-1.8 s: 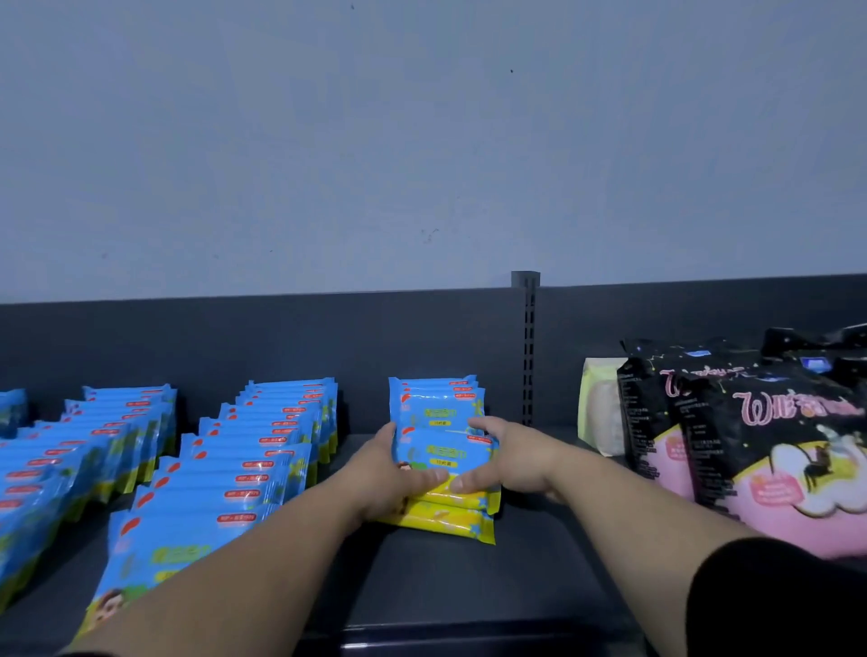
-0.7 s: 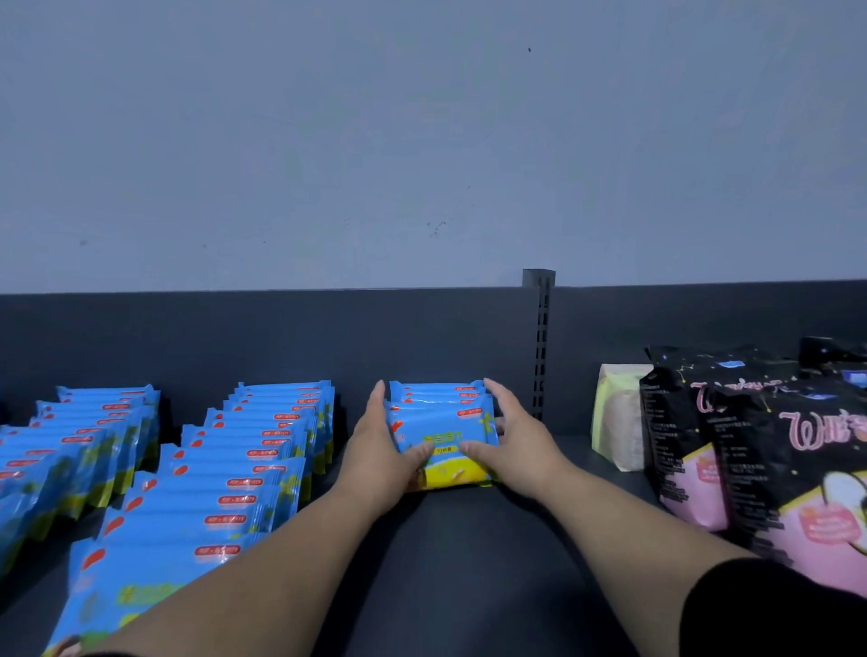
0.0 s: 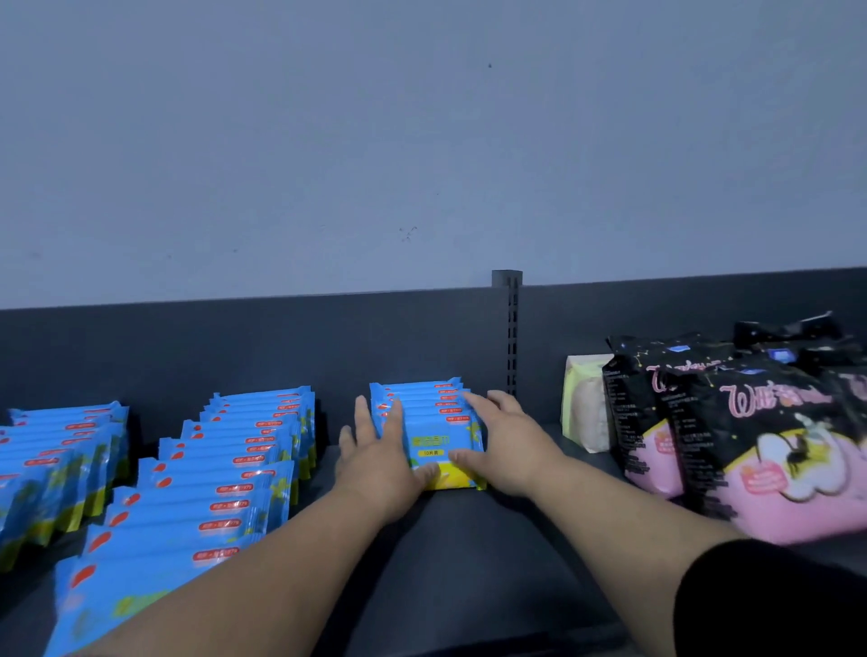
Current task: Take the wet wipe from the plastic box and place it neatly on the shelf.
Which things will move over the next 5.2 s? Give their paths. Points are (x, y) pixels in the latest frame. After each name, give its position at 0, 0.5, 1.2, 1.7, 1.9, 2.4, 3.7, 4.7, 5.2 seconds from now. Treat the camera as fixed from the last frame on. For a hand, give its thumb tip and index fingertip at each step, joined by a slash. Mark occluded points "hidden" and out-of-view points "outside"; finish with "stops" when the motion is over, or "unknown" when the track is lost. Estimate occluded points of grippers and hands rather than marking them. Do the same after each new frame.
blue and yellow wet wipe packs: (439, 447) (424, 425) stops
left hand: (437, 458)/(394, 392) (506, 480)/(474, 386) unknown
right hand: (448, 451)/(465, 385) (546, 494)/(589, 406) unknown

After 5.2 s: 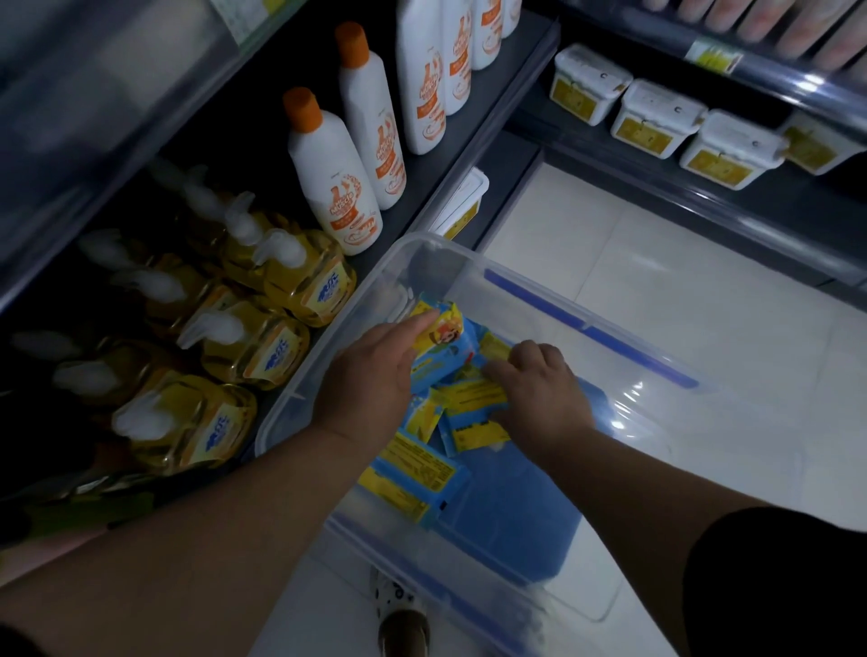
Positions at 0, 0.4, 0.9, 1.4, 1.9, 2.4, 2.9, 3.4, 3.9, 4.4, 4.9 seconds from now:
blue and yellow wet wipe pack: (473, 410) (520, 408) hidden hidden hidden hidden hidden hidden hidden hidden hidden
left hand: (407, 346)/(432, 306) (388, 329)/(404, 267) unknown
right hand: (494, 404)/(483, 358) (552, 386)/(538, 374) unknown

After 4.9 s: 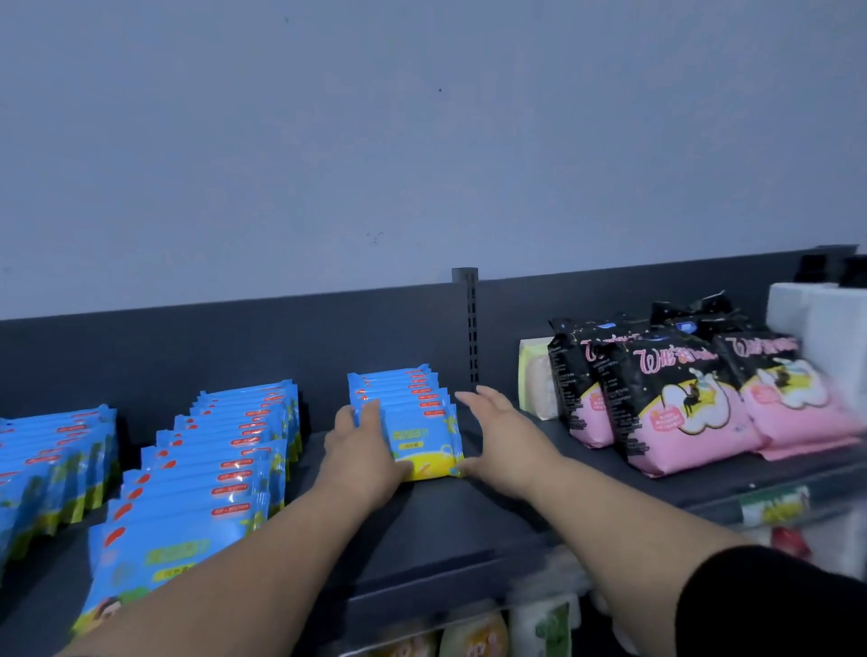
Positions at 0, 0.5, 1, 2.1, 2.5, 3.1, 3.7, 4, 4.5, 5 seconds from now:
blue and yellow wet wipe pack: (423, 443) (410, 487) stops
left hand: (412, 459)/(374, 395) (486, 504)/(466, 438) outside/(836, 640) outside outside outside outside outside outside outside
right hand: (456, 465)/(454, 389) (538, 535)/(576, 462) outside outside outside outside outside outside outside outside

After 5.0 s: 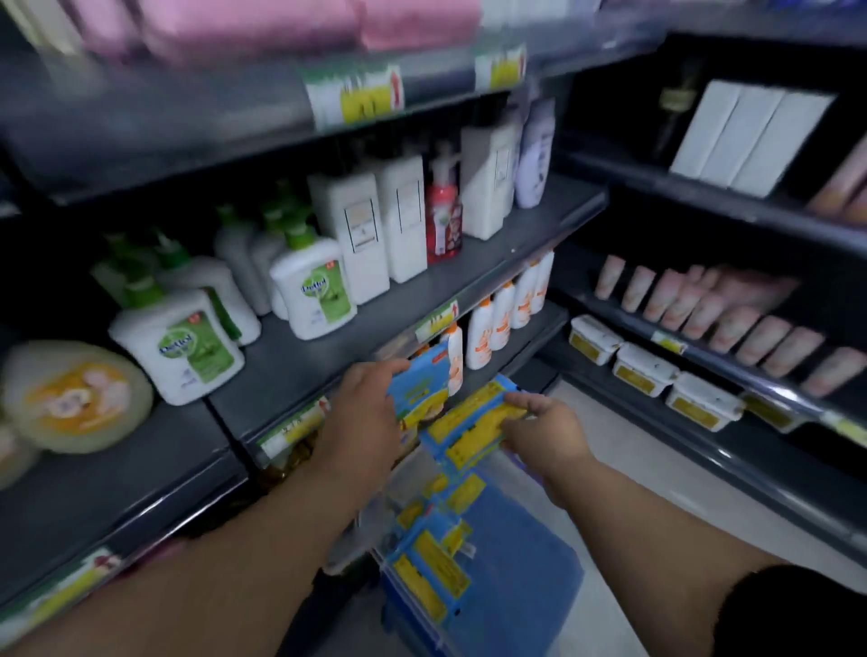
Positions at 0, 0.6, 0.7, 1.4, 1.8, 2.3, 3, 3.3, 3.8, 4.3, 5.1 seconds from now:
blue and yellow wet wipe pack: (421, 385) outside outside hidden outside outside outside hidden hidden hidden hidden
blue and yellow wet wipe pack: (474, 424) (337, 113) outside hidden outside outside outside outside outside outside outside
left hand: (384, 392)/(406, 358) outside unknown
right hand: (508, 426)/(499, 396) (402, 67)/(411, 50) outside unknown

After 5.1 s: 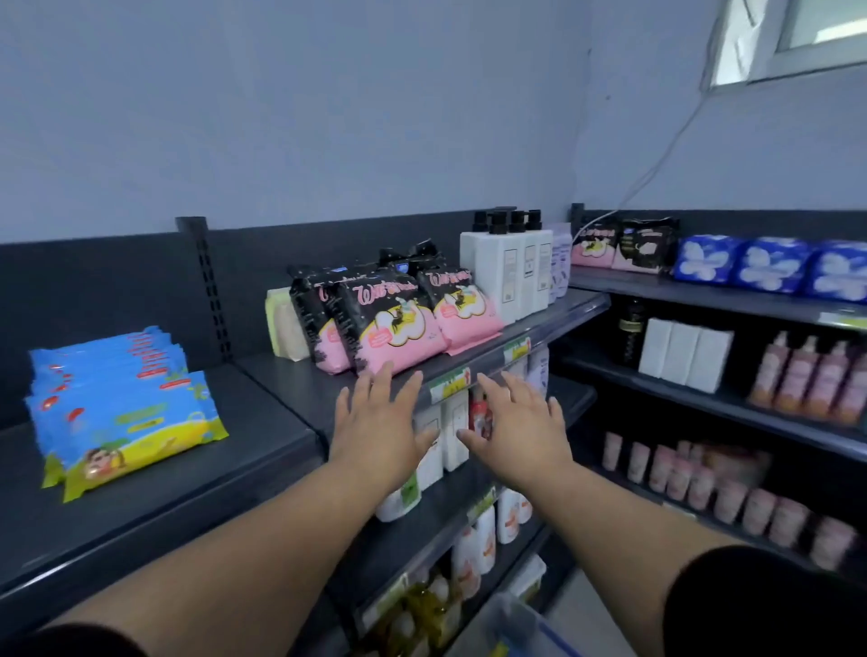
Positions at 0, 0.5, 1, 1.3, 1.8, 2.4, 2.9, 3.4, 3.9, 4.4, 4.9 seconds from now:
blue and yellow wet wipe pack: hidden outside outside outside outside outside outside (512, 568) (532, 506) (539, 484) (473, 484)
blue and yellow wet wipe pack: hidden hidden hidden hidden outside outside outside (572, 626) (542, 528) (463, 408) (424, 419)
left hand: (438, 417)/(416, 360) (581, 518)/(555, 470) outside/(516, 617) outside outside outside/(461, 650) outside/(461, 650) (487, 565)/(467, 526) (507, 474)/(495, 418) (495, 455)/(469, 366) (443, 439)/(426, 361)
right hand: (458, 422)/(481, 365) (606, 531)/(618, 486) outside/(590, 652) outside outside outside outside (573, 600)/(559, 586) (553, 494)/(548, 483) (511, 415)/(503, 397) (471, 412)/(478, 394)

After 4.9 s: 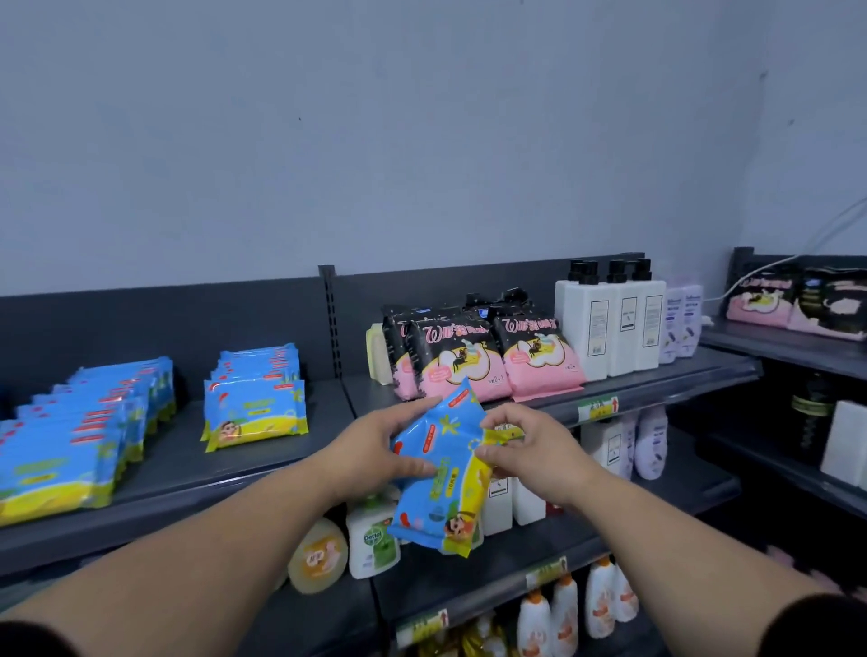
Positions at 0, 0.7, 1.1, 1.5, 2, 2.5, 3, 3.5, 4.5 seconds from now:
blue and yellow wet wipe pack: (431, 512) (248, 394) (207, 423) hidden hidden hidden hidden hidden hidden
blue and yellow wet wipe pack: (454, 454) (355, 392) (311, 414) (307, 431) (322, 430) (286, 431) (286, 431) hidden hidden
left hand: (435, 470)/(441, 397) (247, 384)/(261, 361) (225, 385)/(232, 378) (243, 444)/(262, 381) (261, 428)/(264, 379) (353, 425)/(353, 379) (560, 545)/(550, 496) outside/(546, 628) outside
right hand: (475, 453)/(481, 436) (371, 378)/(375, 371) (312, 397)/(319, 394) (271, 432)/(285, 378) (271, 438)/(296, 375) (348, 433)/(371, 383) (583, 543)/(609, 496) outside outside

